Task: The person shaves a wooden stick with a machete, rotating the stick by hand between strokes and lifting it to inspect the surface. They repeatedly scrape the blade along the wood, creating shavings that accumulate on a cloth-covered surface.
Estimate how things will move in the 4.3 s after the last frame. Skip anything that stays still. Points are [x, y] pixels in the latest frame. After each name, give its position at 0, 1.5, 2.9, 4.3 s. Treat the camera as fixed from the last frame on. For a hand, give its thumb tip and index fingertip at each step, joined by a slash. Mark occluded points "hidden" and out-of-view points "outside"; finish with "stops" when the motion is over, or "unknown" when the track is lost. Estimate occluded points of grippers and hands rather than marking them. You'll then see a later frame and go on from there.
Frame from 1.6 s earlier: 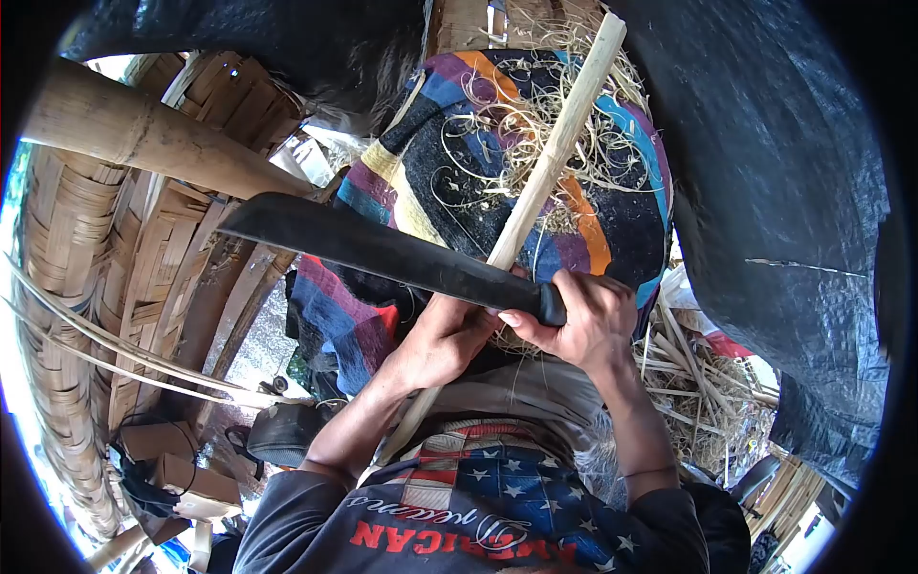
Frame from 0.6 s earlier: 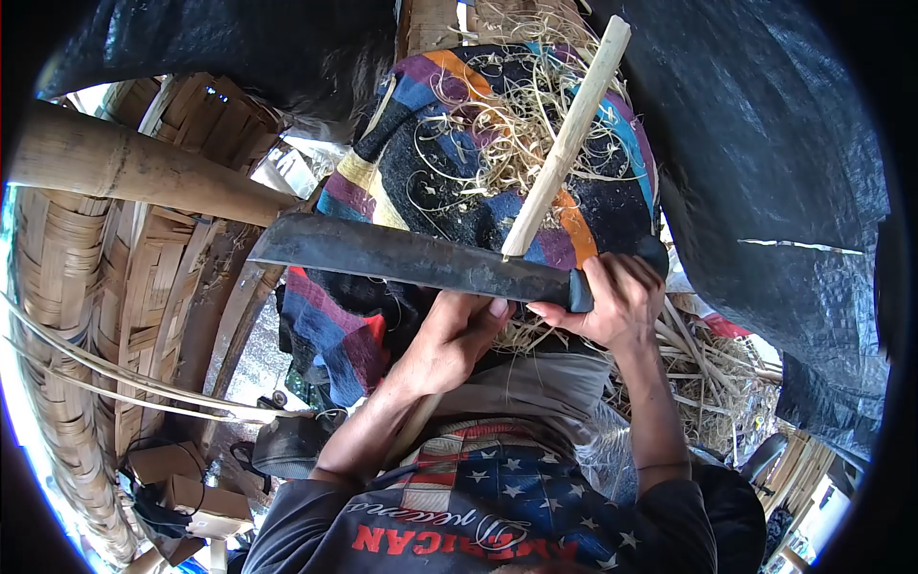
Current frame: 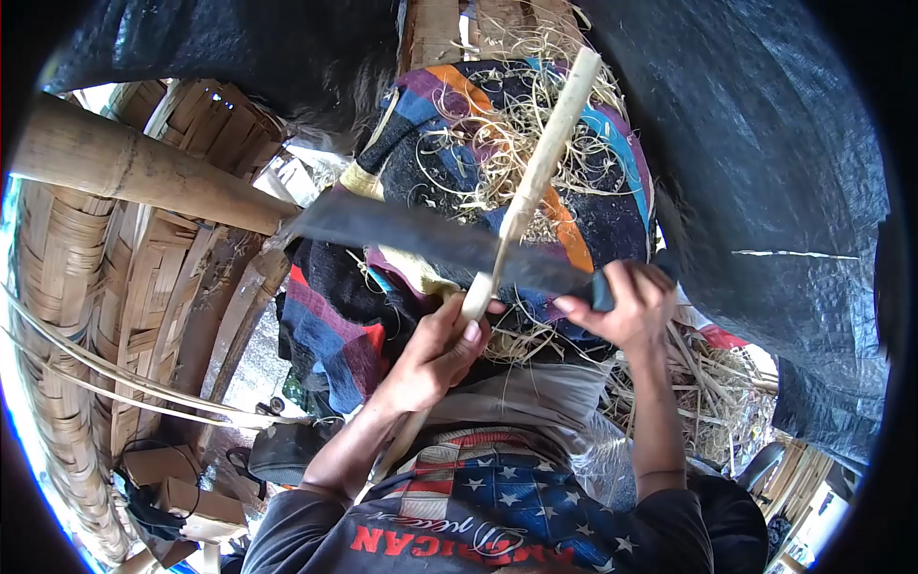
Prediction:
dark-bladed machete: [466, 248] [462, 227] [446, 245] hidden
pale wooden stick: [502, 251] [488, 258] [483, 278] [465, 283]
left hand: [479, 321]/[496, 310] [467, 324]/[480, 334] [461, 334]/[468, 345] [442, 342]/[458, 345]
right hand: [555, 303]/[611, 284] [550, 283]/[600, 259] [535, 289]/[582, 258] [651, 205]/[648, 251]

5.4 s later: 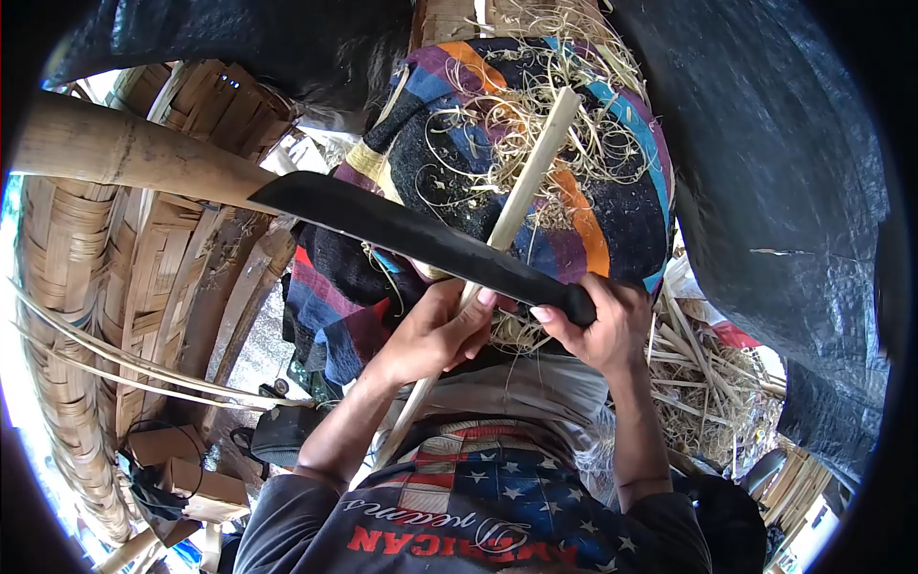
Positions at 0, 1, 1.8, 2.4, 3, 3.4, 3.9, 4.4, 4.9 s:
dark-bladed machete: [438, 245] [447, 259] [433, 244] [456, 250] [451, 237] [522, 180] [600, 121] [420, 262] [562, 125]
pale wooden stick: [491, 255] [481, 274] [489, 278] [501, 281] [487, 277] [447, 290] [469, 281] [472, 290] [466, 283]
left hand: [493, 287]/[502, 313] [474, 287]/[487, 322] [488, 295]/[492, 324] [503, 298]/[501, 324] [484, 306]/[482, 335] [443, 323]/[456, 347] [467, 304]/[485, 325] [474, 312]/[477, 335] [467, 314]/[468, 341]
right hand: [533, 311]/[581, 295] [525, 291]/[591, 258] [526, 293]/[585, 264] [540, 285]/[601, 251] [541, 278]/[611, 254] [679, 175]/[682, 211] [580, 278]/[592, 291] [556, 280]/[569, 264] [645, 215]/[652, 215]

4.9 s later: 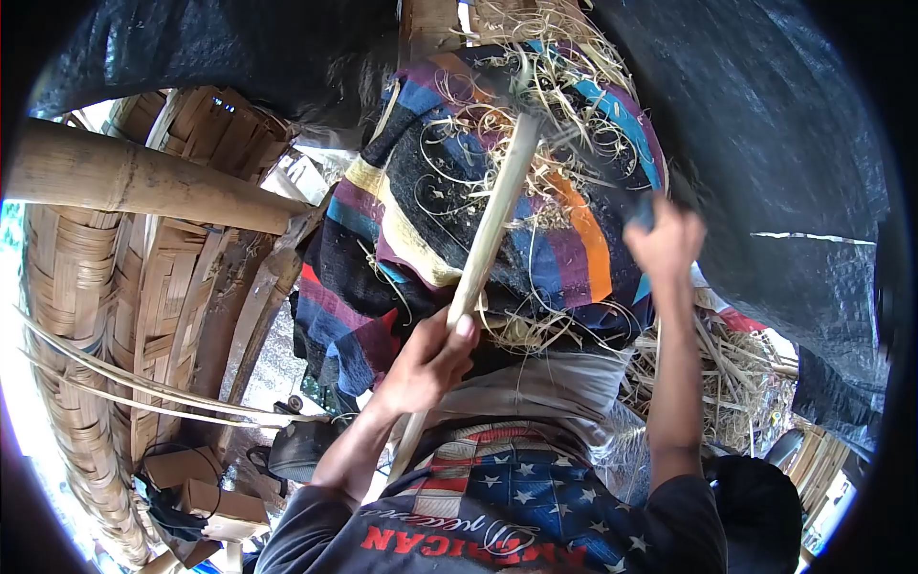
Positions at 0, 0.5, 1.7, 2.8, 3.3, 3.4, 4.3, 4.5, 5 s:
dark-bladed machete: [552, 126] [454, 242] [449, 257] [473, 202] [452, 232] [469, 205] [485, 150] [452, 231] [500, 154]
left hand: [473, 317]/[477, 343] [478, 303]/[486, 326] [473, 298]/[484, 322] [461, 301]/[470, 327] [462, 313]/[463, 337] [460, 314]/[463, 336] [458, 324]/[461, 345] [456, 321]/[460, 344] [454, 314]/[457, 338]
right hand: [640, 207]/[647, 206] [580, 271]/[590, 258] [573, 287]/[582, 272] [596, 267]/[607, 263] [576, 253]/[592, 238] [593, 239]/[608, 220] [602, 217]/[615, 201] [580, 252]/[588, 223] [620, 198]/[628, 178]

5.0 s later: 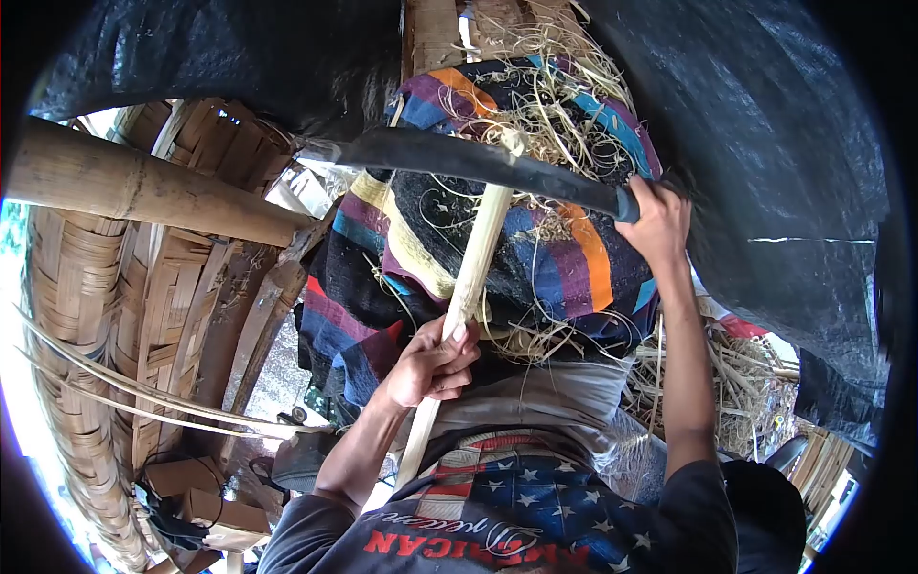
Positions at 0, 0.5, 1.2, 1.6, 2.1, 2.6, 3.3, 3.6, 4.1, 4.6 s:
dark-bladed machete: [502, 168] [666, 79] [454, 268] [442, 292] [533, 110] [480, 192] [629, 80] [468, 203] [465, 186] [518, 106]
pale wooden stick: [468, 291] [450, 300] [475, 292] [470, 284] [477, 304] [466, 291] [450, 300] [458, 287] [454, 305] [462, 317]
left hand: [460, 324]/[463, 347] [445, 337]/[451, 358] [474, 335]/[474, 354] [468, 334]/[470, 354] [469, 359]/[469, 371] [460, 331]/[468, 353] [450, 334]/[453, 355] [460, 323]/[461, 348] [456, 343]/[459, 359] [457, 364]/[458, 380]
right hand: [619, 209]/[626, 189] [682, 165]/[690, 171] [575, 258]/[587, 249] [576, 264]/[583, 248] [617, 195]/[628, 189] [601, 246]/[615, 235] [654, 168]/[664, 174] [593, 253]/[605, 238] [582, 239]/[596, 206] [606, 191]/[615, 189]

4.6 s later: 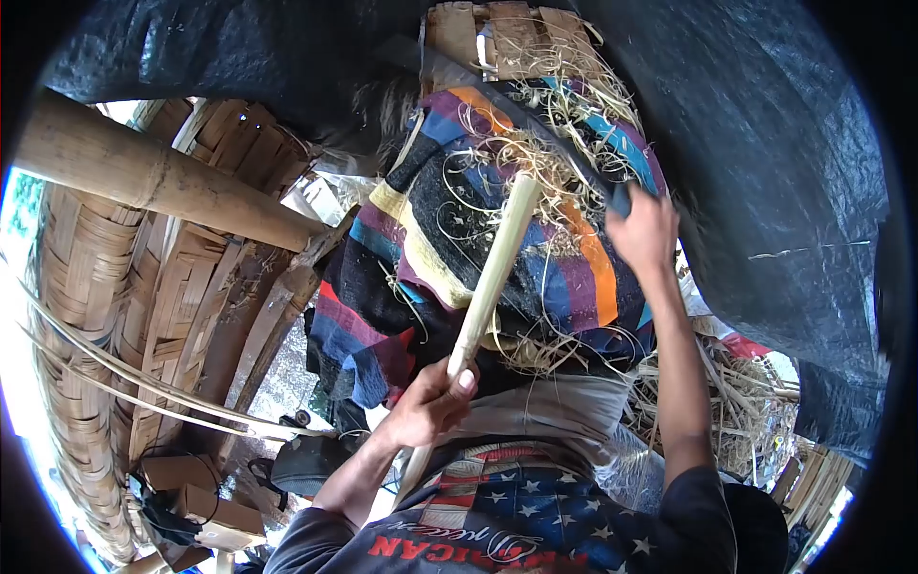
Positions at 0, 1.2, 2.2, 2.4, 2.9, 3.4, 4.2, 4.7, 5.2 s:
dark-bladed machete: [534, 126] [458, 270] [473, 230] [458, 260] [544, 123] [476, 253] [528, 151] [446, 278] [524, 141]
pale wooden stick: [475, 323] [470, 298] [483, 289] [486, 295] [487, 310] [486, 311] [481, 294] [478, 297] [464, 296]
left hand: [469, 368]/[468, 383] [468, 331]/[469, 351] [479, 318]/[488, 346] [487, 334]/[486, 355] [490, 341]/[490, 359] [487, 349]/[479, 357] [486, 313]/[487, 331] [485, 316]/[481, 328] [471, 316]/[473, 329]
right hand: [613, 209]/[622, 207] [579, 282]/[590, 261] [593, 282]/[605, 271] [579, 278]/[592, 263] [620, 243]/[635, 247] [590, 272]/[602, 249] [622, 253]/[634, 244] [562, 275]/[575, 266] [619, 250]/[632, 241]

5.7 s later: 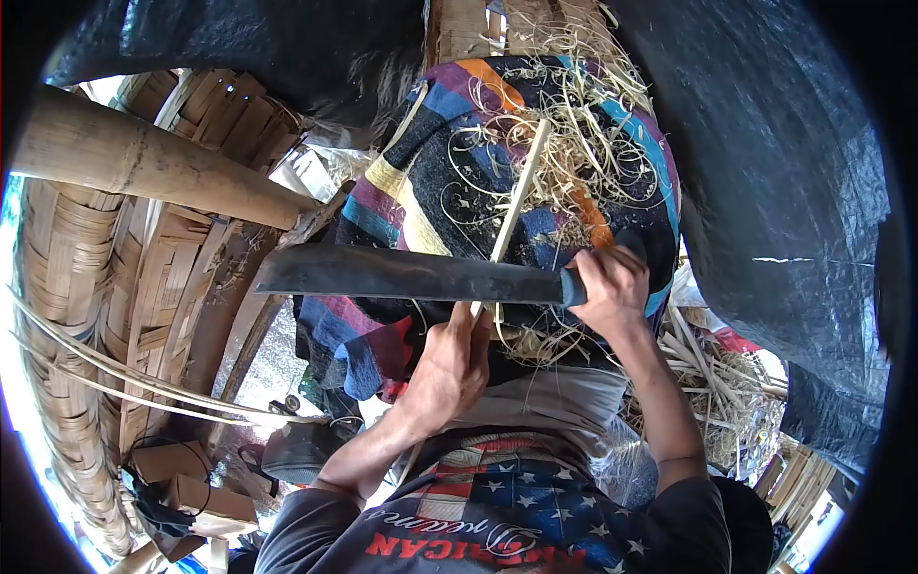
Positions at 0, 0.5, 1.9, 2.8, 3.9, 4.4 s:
dark-bladed machete: [445, 278] [642, 101] [636, 119] [507, 251] [463, 274] [478, 258]
pale wooden stick: [480, 294] [471, 303] [488, 313] [458, 279] [479, 272] [494, 279]
left hand: [486, 318]/[481, 293] [479, 332]/[469, 328] [486, 332]/[494, 356] [436, 278]/[470, 287] [452, 291]/[480, 316] [468, 291]/[485, 319]
right hand: [571, 270]/[584, 266] [674, 198]/[690, 194] [656, 216]/[667, 217] [570, 250]/[580, 242] [582, 296]/[598, 280] [600, 249]/[622, 244]

